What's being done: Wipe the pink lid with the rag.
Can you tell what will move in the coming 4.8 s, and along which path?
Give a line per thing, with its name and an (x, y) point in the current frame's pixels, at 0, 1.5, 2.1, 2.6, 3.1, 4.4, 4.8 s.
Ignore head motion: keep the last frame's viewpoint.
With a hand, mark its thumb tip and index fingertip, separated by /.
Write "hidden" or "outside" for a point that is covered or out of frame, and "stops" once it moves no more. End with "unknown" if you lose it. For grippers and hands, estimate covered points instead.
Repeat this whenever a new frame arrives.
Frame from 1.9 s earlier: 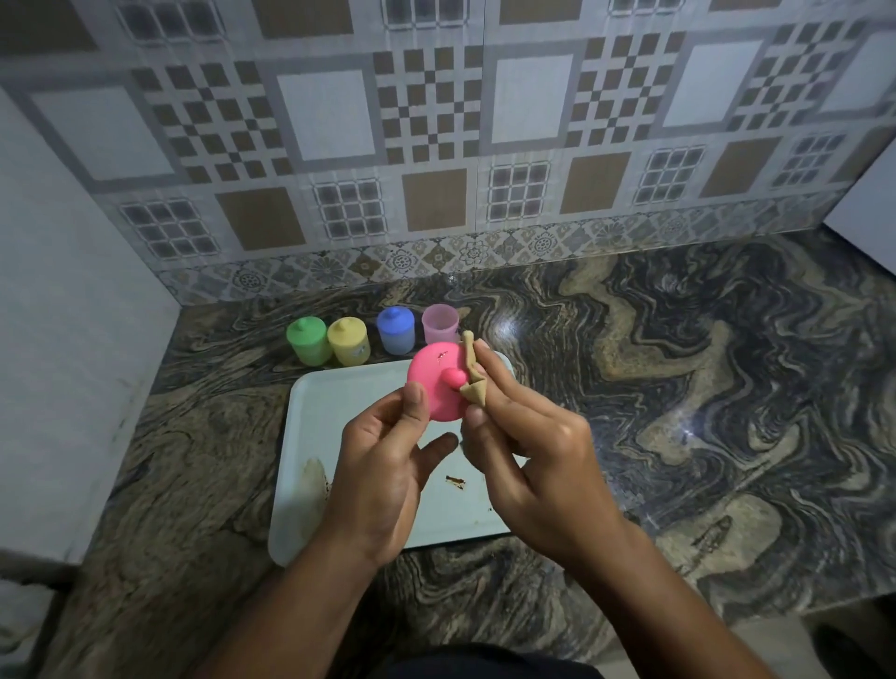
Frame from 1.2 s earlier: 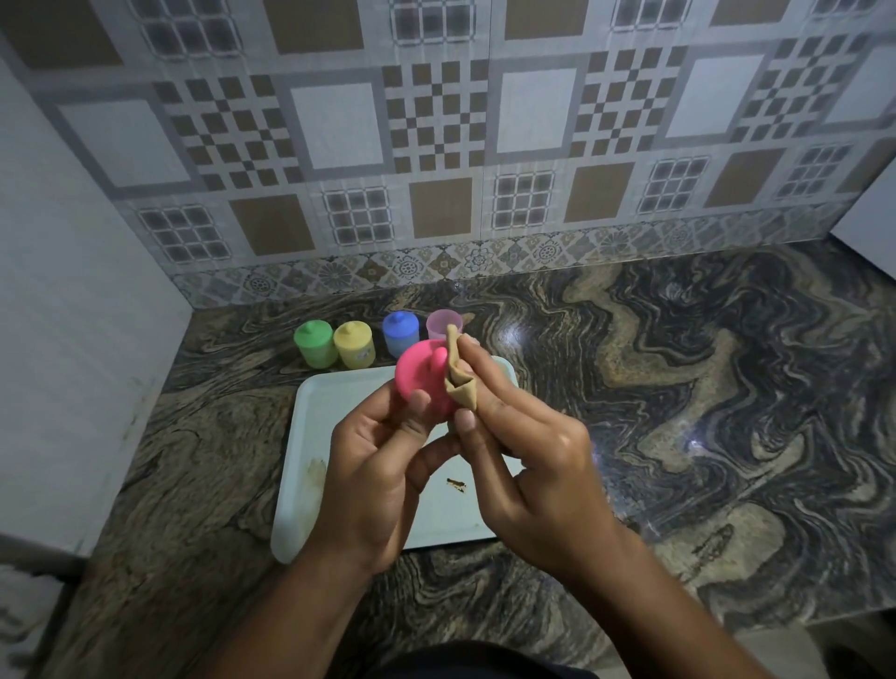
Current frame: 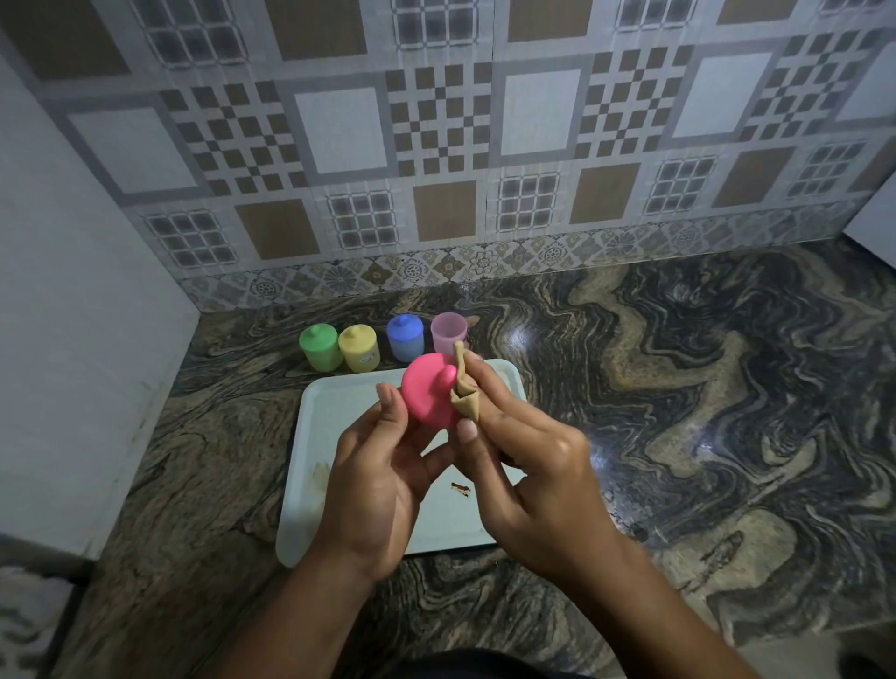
pink plastic lid: (431, 389) (430, 388) (417, 385) stops
brown rag: (465, 386) (462, 375) (451, 372) (473, 399) (457, 387) (477, 408) (472, 407)
left hand: (399, 384)/(456, 373) (421, 394)/(449, 382) (408, 396)/(434, 385) (417, 387)/(437, 368) (395, 373)/(435, 365) (414, 398)/(452, 388) (415, 392)/(443, 383)
right hand: (472, 422)/(458, 370) (474, 384)/(460, 375) (460, 379)/(446, 375) (467, 373)/(471, 366) (466, 399)/(454, 370) (446, 397)/(448, 387) (443, 384)/(445, 378)

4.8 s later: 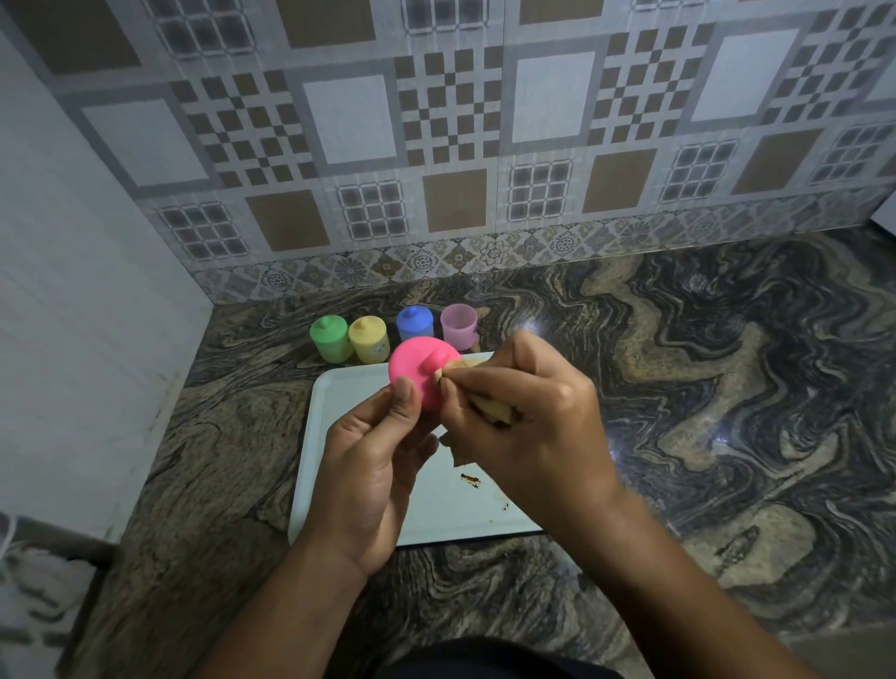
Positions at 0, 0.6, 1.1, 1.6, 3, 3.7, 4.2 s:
brown rag: (480, 398) (484, 381) (476, 390) (496, 381) (449, 370) (464, 362) (469, 395)
left hand: (423, 382)/(451, 374) (403, 371)/(447, 356) (420, 384)/(452, 375) (425, 381)/(457, 369) (385, 366)/(421, 362) (404, 367)/(443, 365) (397, 379)/(429, 374)
right hand: (451, 374)/(453, 368) (459, 363)/(457, 348) (447, 372)/(449, 359) (470, 344)/(473, 325) (468, 373)/(449, 351) (468, 378)/(454, 358) (478, 354)/(465, 333)

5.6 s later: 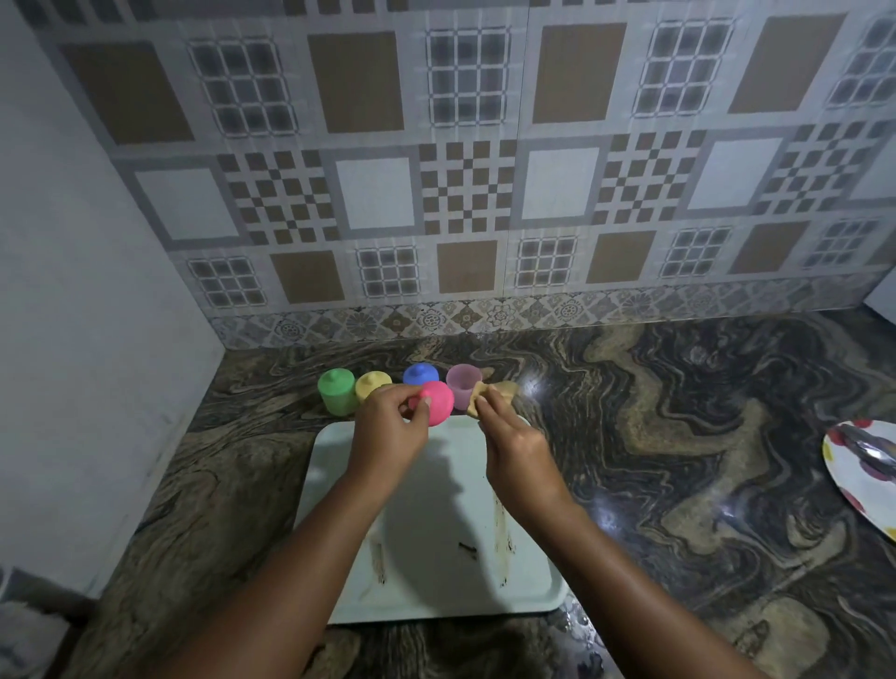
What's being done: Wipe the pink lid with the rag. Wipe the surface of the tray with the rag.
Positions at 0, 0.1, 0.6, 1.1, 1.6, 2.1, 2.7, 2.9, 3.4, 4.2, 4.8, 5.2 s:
pink plastic lid: (435, 402) (443, 398) (468, 374) stops
brown rag: (493, 393) (494, 389) (507, 366) (511, 372) (517, 395) (469, 448) (452, 502) (430, 491) (402, 503) (394, 454) (405, 481) (360, 534)
left hand: (424, 400)/(426, 395) (433, 393)/(430, 385) (464, 363)/(457, 362) (464, 368)/(462, 363) (470, 362)/(467, 341) (447, 420)/(442, 412) (417, 475)/(421, 472) (414, 470)/(419, 467) (351, 481)/(358, 486) (356, 463)/(364, 461) (298, 529)/(296, 501) (289, 541)/(292, 492)
right hand: (494, 438)/(479, 401) (498, 435)/(480, 394) (505, 389)/(501, 371) (509, 395)/(505, 372) (533, 377)/(518, 374) (491, 420)/(473, 405) (462, 456)/(466, 450) (436, 464)/(425, 453) (443, 471)/(435, 473) (426, 455)/(421, 452) (380, 483)/(398, 451) (335, 551)/(334, 512)

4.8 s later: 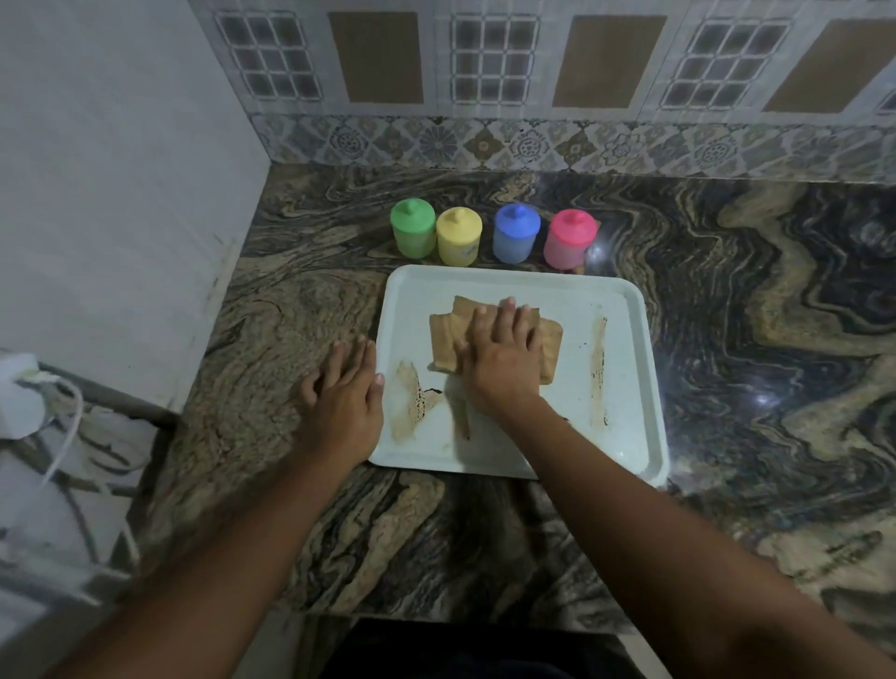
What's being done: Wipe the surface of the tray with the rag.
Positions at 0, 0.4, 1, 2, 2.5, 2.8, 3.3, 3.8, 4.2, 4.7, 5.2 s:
brown rag: (490, 340) (440, 389) (581, 342) (572, 332) (504, 344) (457, 432) (466, 418) (466, 422) (427, 413) (460, 420) (474, 413)
left hand: (377, 376)/(369, 346) (364, 385)/(366, 337) (368, 398)/(366, 345) (369, 395)/(361, 352) (371, 389)/(366, 349) (369, 391)/(364, 351) stops
right hand: (463, 340)/(483, 307) (415, 403)/(412, 363) (570, 349)/(602, 321) (566, 335)/(590, 307) (487, 346)/(491, 313) (441, 462)/(438, 418) (446, 435)/(443, 395) (453, 441)/(449, 399) (395, 435)/(391, 393) (442, 435)/(443, 385) (457, 423)/(458, 371)

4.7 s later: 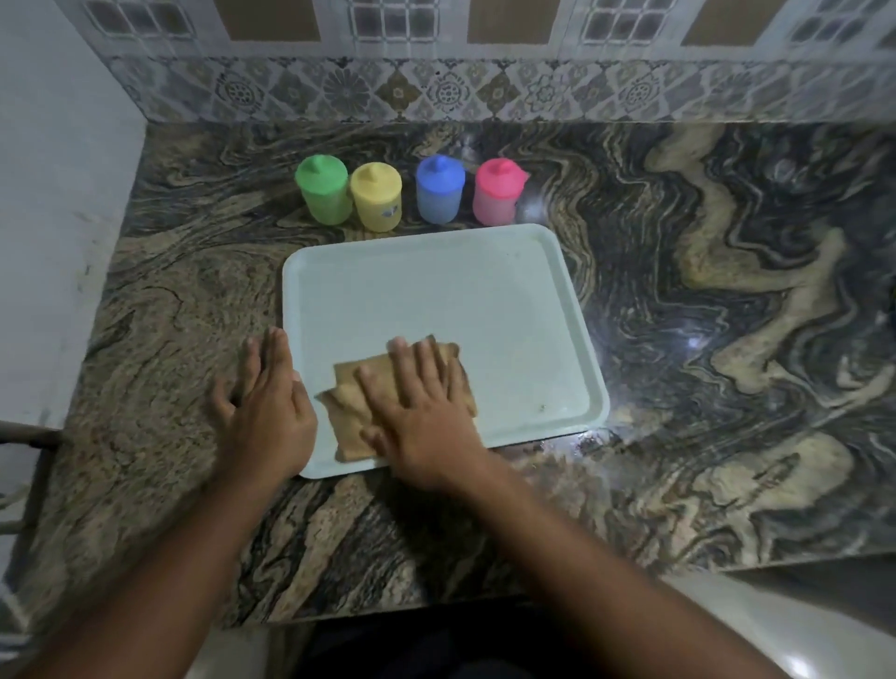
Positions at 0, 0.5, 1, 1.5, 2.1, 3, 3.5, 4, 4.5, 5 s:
brown rag: (395, 398) (409, 388) (436, 396) (418, 400) (453, 351) (360, 432) (464, 387) (443, 395) (444, 296) (354, 321)
left hand: (287, 378)/(273, 332) (286, 381)/(268, 335) (286, 382)/(274, 336) (288, 382)/(278, 337) (296, 383)/(285, 338) (291, 375)/(285, 333) (293, 377)/(284, 333) (296, 384)/(285, 337) (293, 383)/(280, 339) (300, 384)/(288, 341)
right hand: (375, 416)/(373, 362) (391, 401)/(387, 345) (426, 414)/(441, 356) (419, 423)/(414, 370) (448, 367)/(444, 325) (356, 461)/(341, 442) (456, 407)/(443, 373) (447, 427)/(437, 386) (433, 308)/(430, 268) (347, 334)/(348, 285)

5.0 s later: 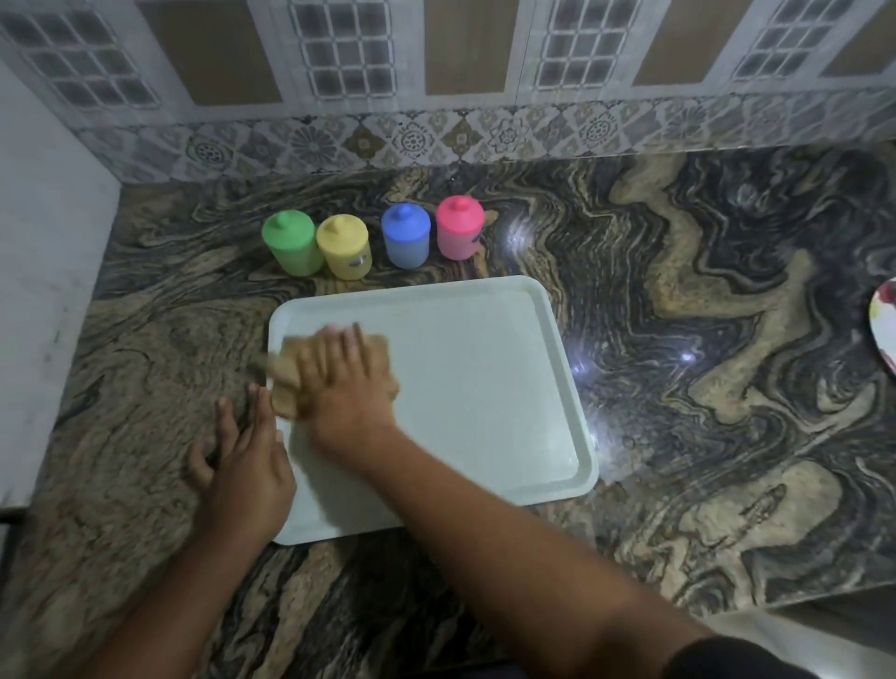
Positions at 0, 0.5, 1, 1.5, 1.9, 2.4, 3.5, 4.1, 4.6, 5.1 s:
brown rag: (328, 374) (361, 351) (392, 398) (494, 402) (381, 481) (480, 344) (407, 436) (430, 391) (437, 387) (439, 384)
left hand: (273, 443)/(262, 398) (270, 442)/(261, 393) (266, 434)/(257, 391) (266, 439)/(254, 390) (272, 439)/(253, 390) (270, 442)/(254, 395) (275, 442)/(258, 391) (275, 426)/(251, 391) (433, 435)/(432, 402) (420, 423)/(421, 415)
right hand: (321, 388)/(321, 337) (339, 365)/(336, 321) (367, 415)/(353, 378) (478, 420)/(473, 378) (381, 521)/(363, 486) (472, 356)/(469, 320) (409, 459)/(390, 410) (434, 379)/(438, 333) (466, 433)/(474, 402) (479, 408)/(475, 396)

